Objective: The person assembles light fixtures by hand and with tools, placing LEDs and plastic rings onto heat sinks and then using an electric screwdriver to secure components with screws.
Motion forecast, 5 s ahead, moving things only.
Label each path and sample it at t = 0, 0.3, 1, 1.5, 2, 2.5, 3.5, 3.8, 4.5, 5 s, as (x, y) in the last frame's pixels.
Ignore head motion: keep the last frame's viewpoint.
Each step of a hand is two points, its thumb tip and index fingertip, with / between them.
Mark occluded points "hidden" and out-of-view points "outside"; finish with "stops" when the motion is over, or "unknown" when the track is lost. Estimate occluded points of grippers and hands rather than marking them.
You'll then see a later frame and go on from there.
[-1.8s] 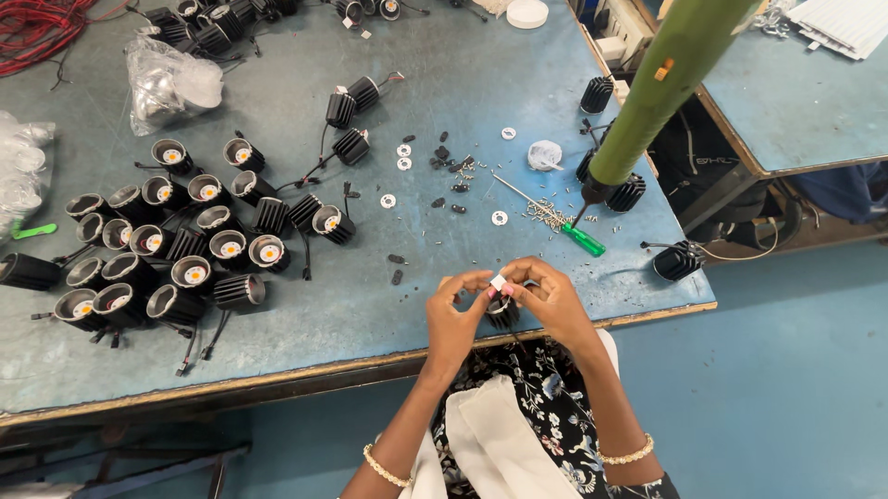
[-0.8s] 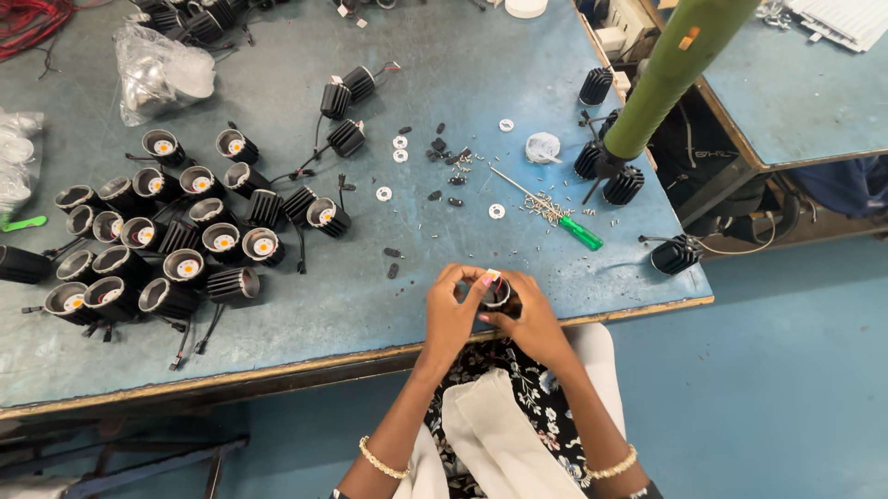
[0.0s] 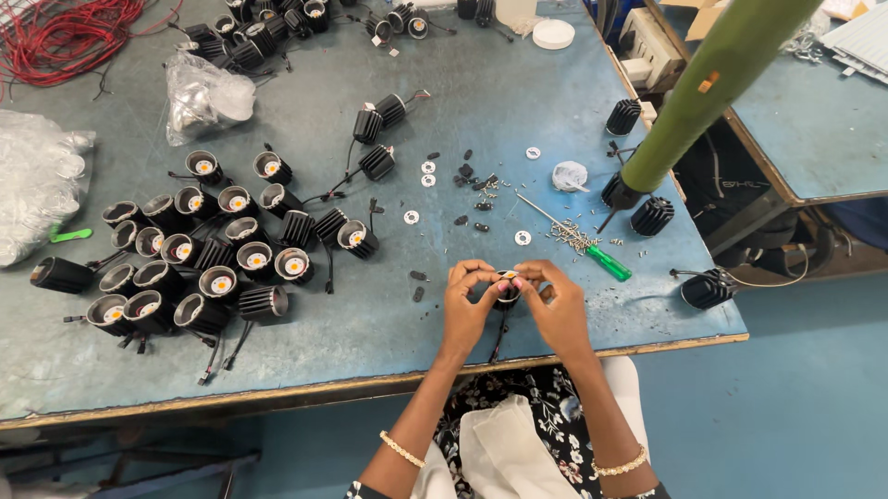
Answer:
white plastic ring: (411, 216) (411, 216) (411, 216) (405, 220) (433, 223) (511, 287) stops
right hand: (518, 280)/(520, 268) (517, 283)/(513, 272) (475, 232)/(470, 225) (406, 229)/(410, 212) (442, 237)/(439, 223) (513, 300)/(510, 278) (515, 297)/(507, 279) (515, 297)/(506, 280) (522, 288)/(519, 280) (516, 293)/(514, 282)

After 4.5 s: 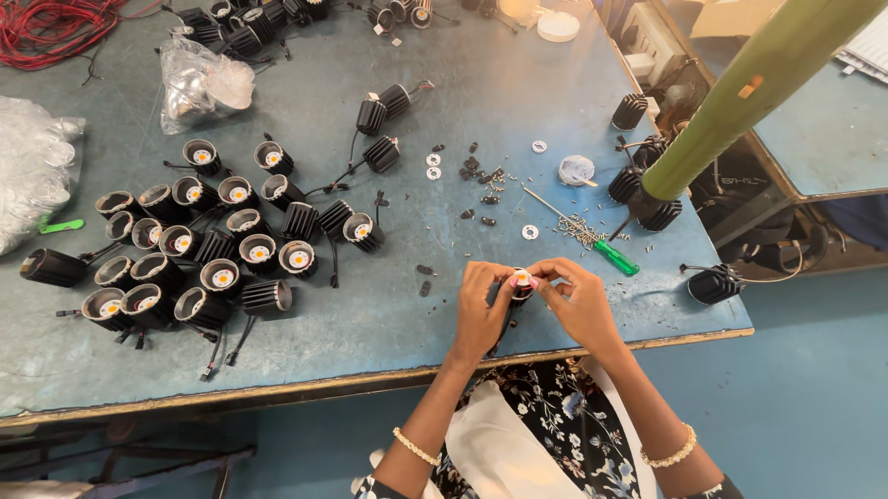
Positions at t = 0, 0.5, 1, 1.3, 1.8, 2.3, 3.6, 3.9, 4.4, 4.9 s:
right hand: (534, 281)/(530, 272) (529, 286)/(526, 275) (528, 285)/(526, 277) (529, 285)/(529, 279) (532, 283)/(534, 279) (543, 296)/(532, 285) (528, 275)/(526, 275) (527, 277)/(525, 272) (580, 253)/(571, 247) (595, 182)/(595, 177)

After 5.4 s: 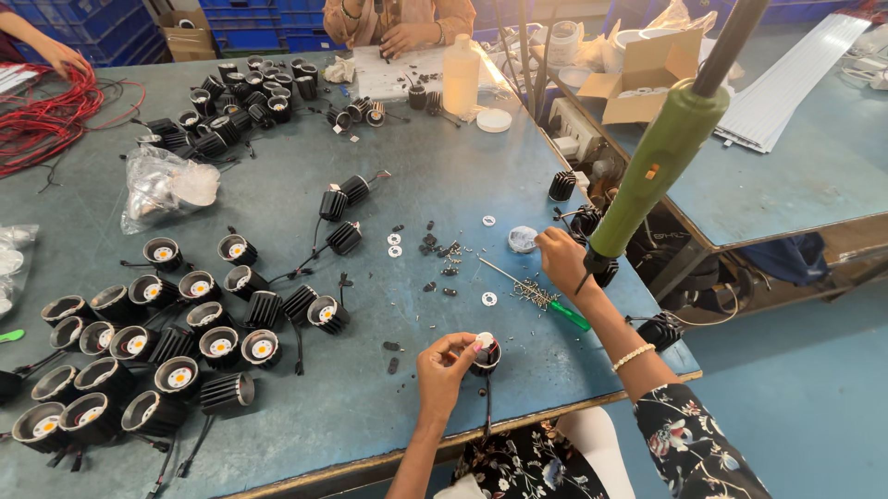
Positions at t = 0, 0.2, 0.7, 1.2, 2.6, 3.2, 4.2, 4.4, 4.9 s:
thin paste applicator stick: (531, 243) (531, 241) (540, 233) (542, 263) (487, 359) (486, 359) (486, 349) (486, 346) (486, 358)
left hand: (478, 345)/(477, 340) (478, 344)/(477, 340) (477, 343)/(476, 339) (475, 344)/(475, 340) (471, 349)/(465, 330) stops
right hand: (541, 245)/(537, 243) (544, 245)/(538, 243) (550, 227)/(550, 232) (558, 262)/(558, 267) (508, 378)/(501, 362) (515, 383)/(503, 367) (512, 353)/(506, 340) (513, 352)/(508, 342) (514, 375)/(509, 363)

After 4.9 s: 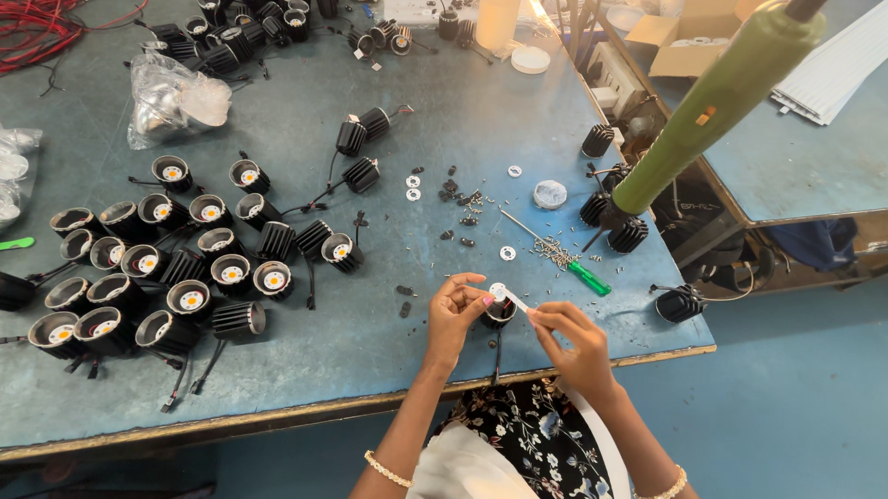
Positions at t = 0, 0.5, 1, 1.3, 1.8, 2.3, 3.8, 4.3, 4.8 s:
thin paste applicator stick: (516, 301) (515, 308) (541, 263) (550, 262) (565, 262) (573, 199) (560, 200) stops
right hand: (534, 323)/(531, 311) (531, 334)/(529, 323) (566, 276)/(558, 269) (576, 274)/(567, 268) (589, 275)/(581, 268) (582, 206)/(579, 201) (520, 299)/(516, 285) stops

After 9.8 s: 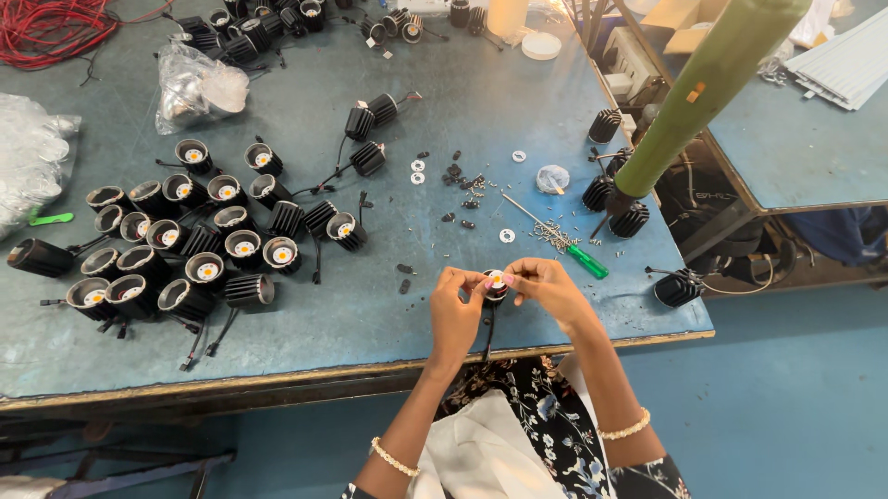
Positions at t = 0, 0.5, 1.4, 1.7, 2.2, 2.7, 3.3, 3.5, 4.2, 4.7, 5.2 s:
black finned heat sink with cable: (494, 291) (491, 288) (496, 282) (482, 282) (498, 265) (517, 272) (524, 277) (488, 300) (479, 301) (503, 304) (515, 312)
small square LED chip: (497, 280) (494, 282) (486, 281) (484, 281) (483, 265) (497, 280) (502, 289) (485, 300) (478, 302) (490, 309) (501, 315)
white plastic ring: (497, 280) (494, 282) (486, 281) (484, 281) (483, 265) (497, 279) (503, 288) (485, 300) (478, 302) (490, 309) (501, 315)
left hand: (490, 282)/(486, 279) (494, 301)/(492, 277) (502, 310)/(496, 285) (496, 303)/(485, 276) (493, 286)/(481, 279) (501, 306)/(489, 298) (505, 321)/(493, 303) (502, 323)/(483, 304) (493, 323)/(477, 308) (502, 333)/(491, 314) (503, 341)/(495, 321)
right hand: (505, 275)/(504, 283) (497, 278)/(503, 284) (507, 275)/(511, 276) (499, 266)/(512, 265) (520, 284)/(511, 288) (540, 305)/(532, 302) (539, 302)/(535, 296) (555, 314)/(553, 304) (556, 305)/(562, 281) (510, 323)/(511, 284) (510, 334)/(519, 299)

